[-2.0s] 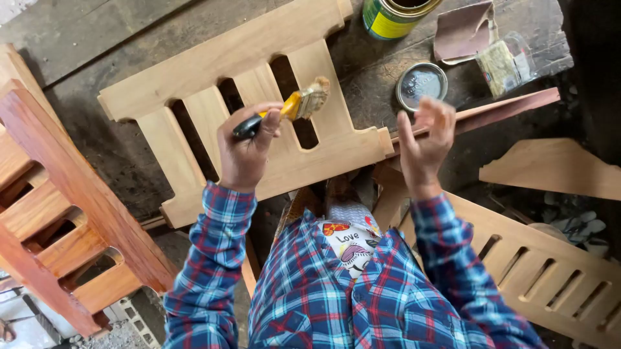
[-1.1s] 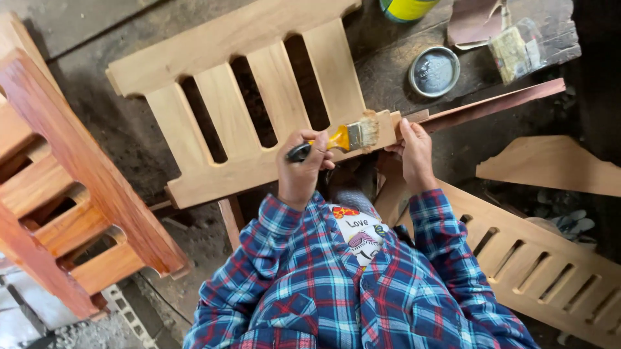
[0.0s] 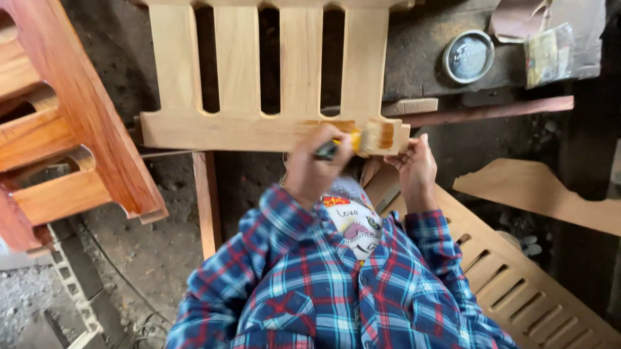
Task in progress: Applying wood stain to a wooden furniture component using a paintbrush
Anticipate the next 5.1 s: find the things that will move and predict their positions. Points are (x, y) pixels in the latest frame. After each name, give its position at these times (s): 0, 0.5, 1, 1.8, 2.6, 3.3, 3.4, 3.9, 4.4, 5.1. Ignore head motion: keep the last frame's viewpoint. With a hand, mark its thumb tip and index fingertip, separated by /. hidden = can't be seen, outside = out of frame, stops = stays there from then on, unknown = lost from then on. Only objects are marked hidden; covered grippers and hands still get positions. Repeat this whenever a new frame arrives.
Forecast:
paintbrush with yellow and black handle: (351, 142) (327, 164) (223, 161) (275, 143) (318, 147) (303, 149) (260, 154) (294, 148) (179, 148) (173, 143)
pale wooden panel with four slats: (271, 66) (265, 77) (271, 74) stops
left hand: (352, 139)/(348, 139) (331, 161)/(329, 166) (216, 158)/(213, 163) (268, 141)/(267, 145) (318, 145)/(315, 152) (297, 146)/(293, 148) (250, 151)/(247, 154) (294, 146)/(288, 145) (186, 148)/(180, 148) (167, 137)/(158, 141)

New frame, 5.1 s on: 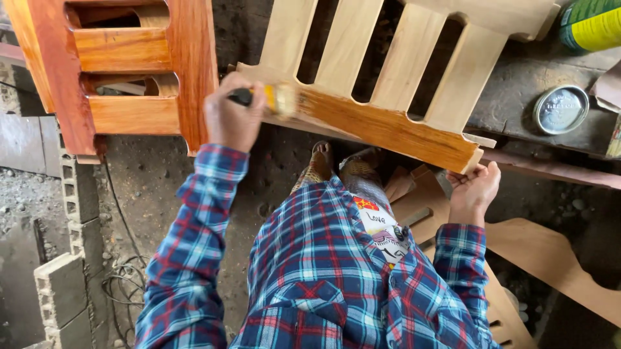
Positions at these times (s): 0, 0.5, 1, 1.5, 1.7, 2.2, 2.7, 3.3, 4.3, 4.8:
paintbrush with yellow and black handle: (266, 97) (320, 127) (266, 95) (217, 75) (227, 72) (311, 110) (273, 105) (232, 98) (327, 144) (227, 95)
left hand: (263, 89)/(254, 90) (321, 123)/(317, 124) (260, 86)/(258, 98) (212, 62)/(203, 78) (229, 68)/(228, 73) (315, 108)/(310, 117) (277, 111)/(277, 120) (234, 105)/(235, 113) (331, 150)/(327, 151) (233, 95)/(229, 104)

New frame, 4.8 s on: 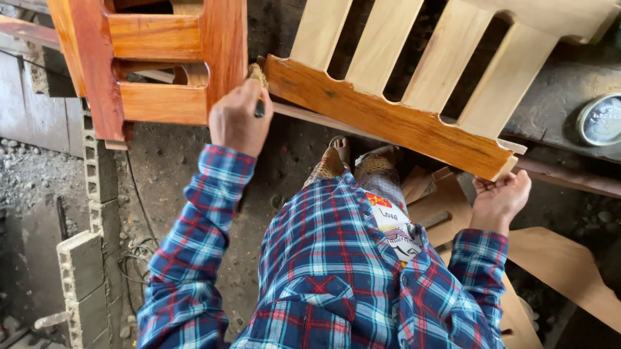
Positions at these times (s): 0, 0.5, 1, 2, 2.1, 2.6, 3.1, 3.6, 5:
paintbrush with yellow and black handle: (258, 89) (452, 167) (305, 85) (345, 94) (363, 102) (297, 85) (526, 115) (535, 91) (538, 116)
pale wooden panel with four slats: (411, 53) (405, 58) (399, 57) (398, 57) (399, 57) (395, 57) (388, 54) (409, 48) (417, 52)
left hand: (263, 90)/(259, 98) (457, 170)/(447, 169) (302, 75)/(296, 84) (329, 84)/(328, 93) (348, 90)/(348, 101) (277, 71)/(274, 83) (529, 122)/(532, 112) (525, 112)/(520, 104) (521, 127)/(525, 122)
right hand: (522, 175)/(502, 179) (519, 173)/(500, 179) (515, 172)/(499, 180) (516, 171)/(504, 180) (516, 171)/(504, 180) (511, 171)/(498, 180) (494, 175)/(484, 178) (494, 175)/(484, 173) (503, 181)/(484, 169)

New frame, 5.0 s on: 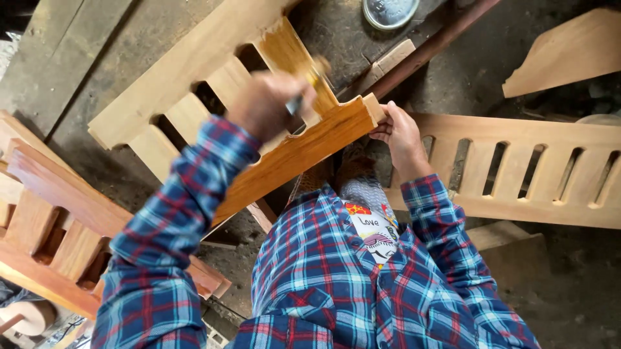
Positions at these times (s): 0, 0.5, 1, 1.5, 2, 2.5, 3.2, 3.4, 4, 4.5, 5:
paintbrush with yellow and black handle: (308, 85) (248, 54) (280, 119) (283, 153) (269, 83) (276, 51) (325, 76) (338, 82) (335, 78) (333, 75) (287, 94)
pale wooden panel with four slats: (231, 114) (227, 117) (228, 121) (221, 128) (225, 130) (226, 128) (223, 128) (226, 128) (235, 144) (232, 142) (225, 142)
left hand: (309, 102)/(307, 98) (253, 63)/(256, 58) (281, 137)/(278, 134) (285, 165)/(286, 165) (274, 93)/(272, 103) (281, 59)/(267, 78) unknown
right hand: (390, 104)/(374, 107) (390, 106)/(376, 109) (387, 120)/(377, 115) (389, 150)/(379, 139) (390, 152)/(380, 139) (385, 152)/(378, 138) (381, 148)/(377, 138) (377, 143)/(374, 139) (372, 164)/(370, 157) (374, 162)/(371, 153) (377, 154)/(376, 141)

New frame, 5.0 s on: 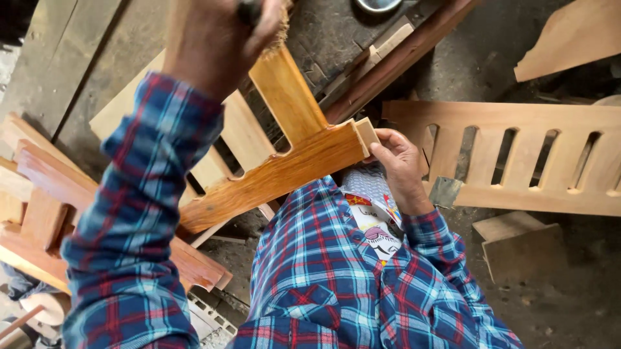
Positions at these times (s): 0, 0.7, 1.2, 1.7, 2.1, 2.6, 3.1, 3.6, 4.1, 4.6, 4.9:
paintbrush with yellow and black handle: (276, 85) (221, 111) (239, 150) (250, 153) (206, 105) (246, 169) (223, 100) (241, 103) (203, 98) (247, 170) (210, 133)
pale wooden panel with four slats: (218, 136) (229, 124) (232, 119) (229, 116) (229, 115) (230, 116) (228, 118) (229, 116) (230, 117) stops
right hand: (373, 144)/(372, 130) (386, 119)/(382, 110) (387, 116)/(383, 109) (381, 106)/(379, 99) (384, 98)/(380, 92) (386, 97)/(383, 92) (380, 102)/(377, 99) (382, 102)/(380, 96) stops

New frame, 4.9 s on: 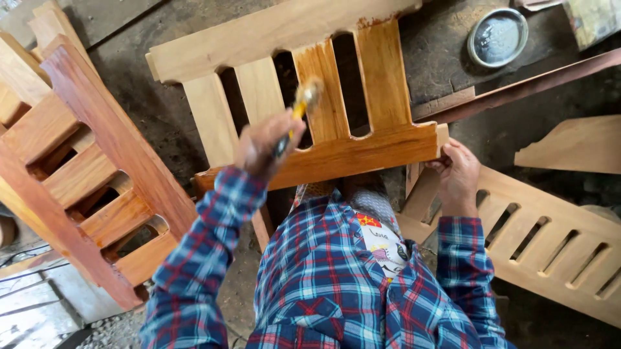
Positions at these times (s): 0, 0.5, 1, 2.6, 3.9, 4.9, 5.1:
paintbrush with yellow and black handle: (297, 113) (325, 99) (278, 85) (353, 62) (322, 53) (333, 66) (318, 73)
pale wooden panel with four slats: (294, 103) (295, 104) (289, 104) (297, 113) (292, 113) (297, 110) (291, 115)
left hand: (303, 135)/(301, 127) (327, 116)/(330, 111) (286, 96)/(284, 98) (362, 60)/(351, 79) (324, 23)/(311, 50) (336, 57)/(330, 71) (317, 64)/(316, 75)
right hand: (446, 146)/(444, 140) (445, 149)/(442, 142) (442, 149)/(440, 141) (443, 180)/(444, 165) (440, 175)/(441, 160) stops

